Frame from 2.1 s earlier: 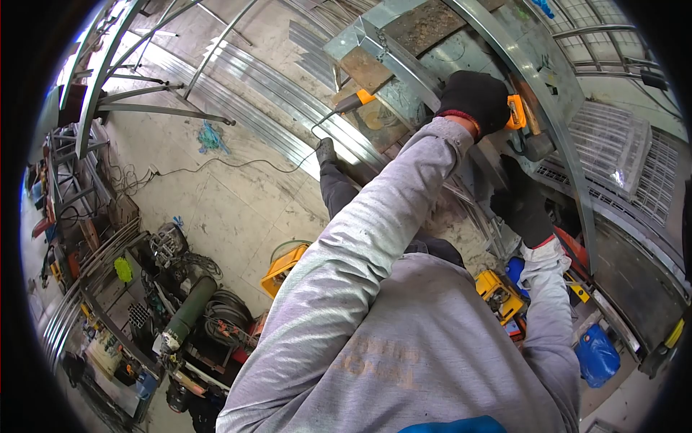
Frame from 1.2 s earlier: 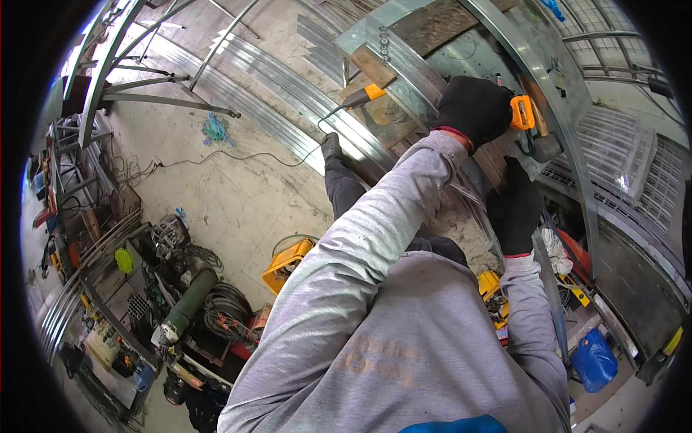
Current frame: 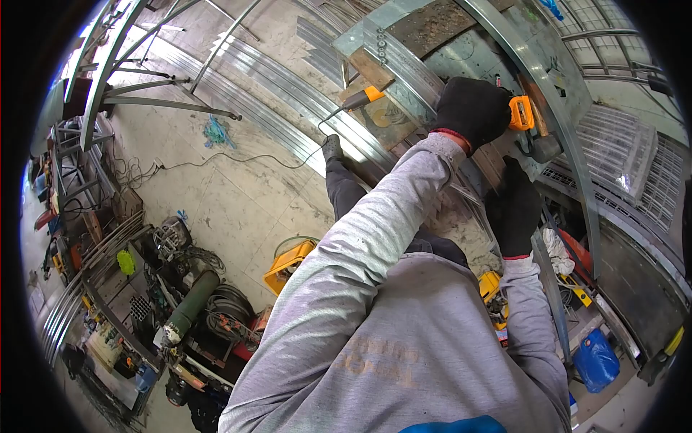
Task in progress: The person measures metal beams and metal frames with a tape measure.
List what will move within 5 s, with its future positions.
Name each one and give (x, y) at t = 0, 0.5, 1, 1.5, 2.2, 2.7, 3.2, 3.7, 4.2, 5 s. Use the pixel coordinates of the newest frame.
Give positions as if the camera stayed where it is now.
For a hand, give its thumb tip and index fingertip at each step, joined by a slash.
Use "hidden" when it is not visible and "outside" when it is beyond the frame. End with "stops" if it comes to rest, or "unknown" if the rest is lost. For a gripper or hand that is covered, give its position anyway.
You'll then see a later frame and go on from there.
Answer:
left hand: (508, 113)/(493, 108) (506, 111)/(494, 108) (505, 116)/(495, 112) (505, 112)/(493, 108) (504, 111)/(495, 107) (506, 112)/(495, 107) (501, 111)/(497, 107) (506, 117)/(495, 115) outside outside
right hand: (494, 193)/(507, 158) (493, 193)/(508, 155) (495, 190)/(526, 161) (495, 186)/(529, 158) (510, 196)/(536, 165) (514, 192)/(537, 164) (485, 183)/(512, 151) (485, 186)/(506, 160) (486, 188)/(508, 161) (484, 190)/(505, 166)

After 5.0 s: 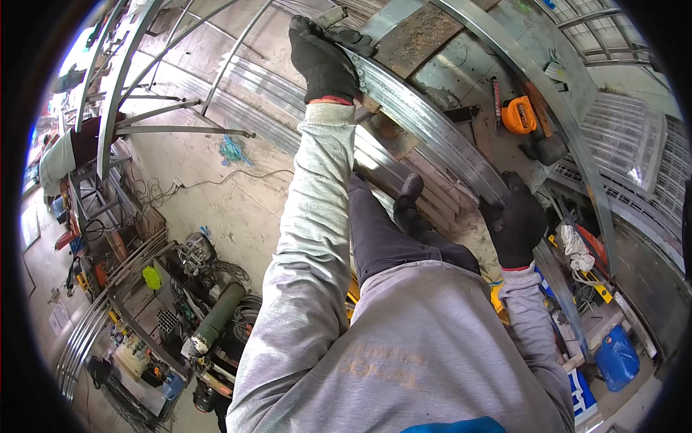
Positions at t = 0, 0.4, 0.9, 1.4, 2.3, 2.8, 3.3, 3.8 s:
rectangular steel tube with welded angled end: (487, 183) (488, 185) (489, 186) (489, 188) (535, 239) (539, 305) outside outside
left hand: (294, 21)/(336, 13) (294, 22)/(338, 14) (294, 19)/(337, 13) (293, 18)/(337, 16) outside/(352, 1) (165, 76)/outside unknown
right hand: (486, 201)/(506, 175) (489, 201)/(507, 176) (490, 199)/(506, 175) (491, 200)/(506, 174) (510, 196)/(519, 184) (530, 311)/(578, 297) (541, 420)/(596, 419) (534, 400)/(591, 396)

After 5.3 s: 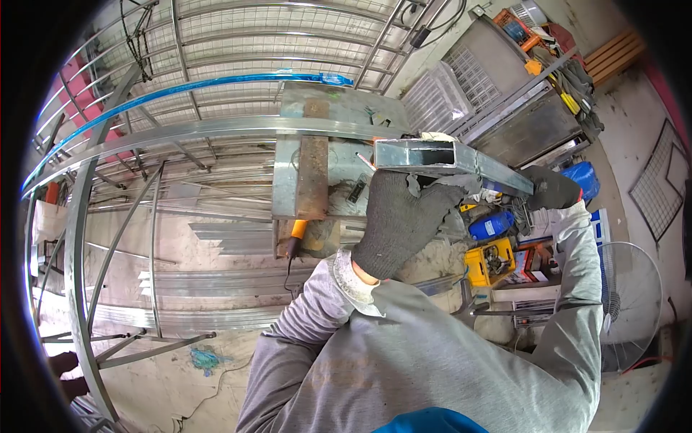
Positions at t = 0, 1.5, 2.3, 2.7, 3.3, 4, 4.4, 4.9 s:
rectangular steel tube with welded angled end: (495, 173) (478, 201) (463, 196) (467, 194) (474, 208) (504, 205) (510, 209) (512, 215)
left hand: (462, 188)/(456, 169) (421, 225)/(416, 201) (403, 214)/(395, 190) (405, 201)/(399, 187) (412, 231)/(412, 204) (455, 235)/(457, 203) (474, 244)/(467, 206) (469, 251)/(466, 212)
right hand: (532, 208)/(512, 180) (514, 208)/(507, 188) (502, 210)/(494, 183) (500, 211)/(490, 183) (503, 220)/(496, 192) (527, 207)/(519, 179) (529, 221)/(518, 196) (526, 228)/(515, 198)

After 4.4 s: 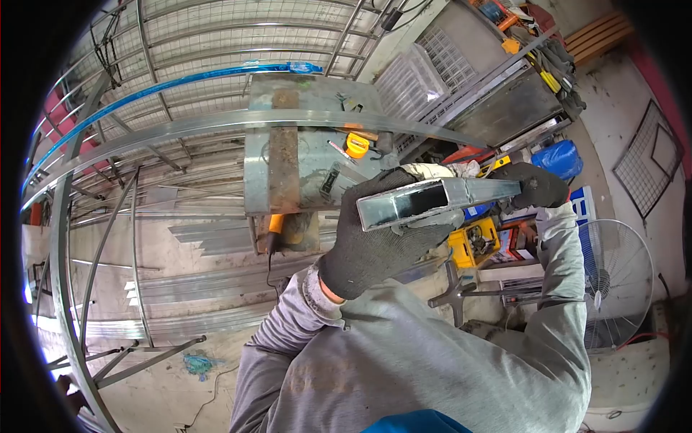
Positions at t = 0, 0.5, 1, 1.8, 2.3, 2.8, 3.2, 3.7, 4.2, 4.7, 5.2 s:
rectangular steel tube with welded angled end: (490, 191) (493, 197) (522, 189) (596, 243) (559, 201) (459, 175) (435, 182) (392, 201) (365, 187) (360, 190) (403, 187)
left hand: (451, 233)/(441, 191) (446, 240)/(441, 197) (488, 229)/(488, 189) (587, 271)/(610, 224) (543, 243)/(558, 195) (403, 207)/(400, 182) (344, 205)/(333, 185) (316, 221)/(319, 215) (262, 204)/(265, 212) (268, 148)/(268, 137) (286, 183)/(288, 172)
right hand: (511, 202)/(498, 176) (509, 209)/(495, 179) (500, 186)/(535, 164) (596, 205)/(591, 187) (529, 188)/(565, 177) (459, 175)/(481, 153) (438, 181)/(453, 158) (400, 209)/(396, 187) (369, 196)/(369, 178) (363, 196)/(361, 177) (356, 196)/(360, 182)

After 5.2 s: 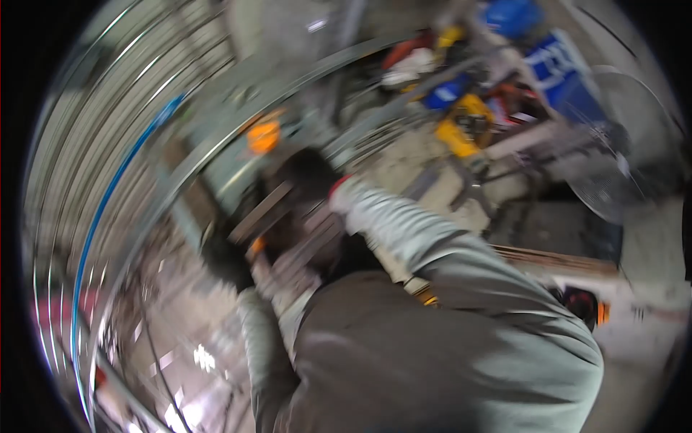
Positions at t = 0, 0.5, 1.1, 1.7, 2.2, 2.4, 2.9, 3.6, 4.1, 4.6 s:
left hand: (221, 236)/(216, 224) (221, 235)/(218, 229) (222, 234)/(219, 237) (224, 234)/(220, 238) (226, 239)/(221, 234) (224, 238)/(223, 239) stops

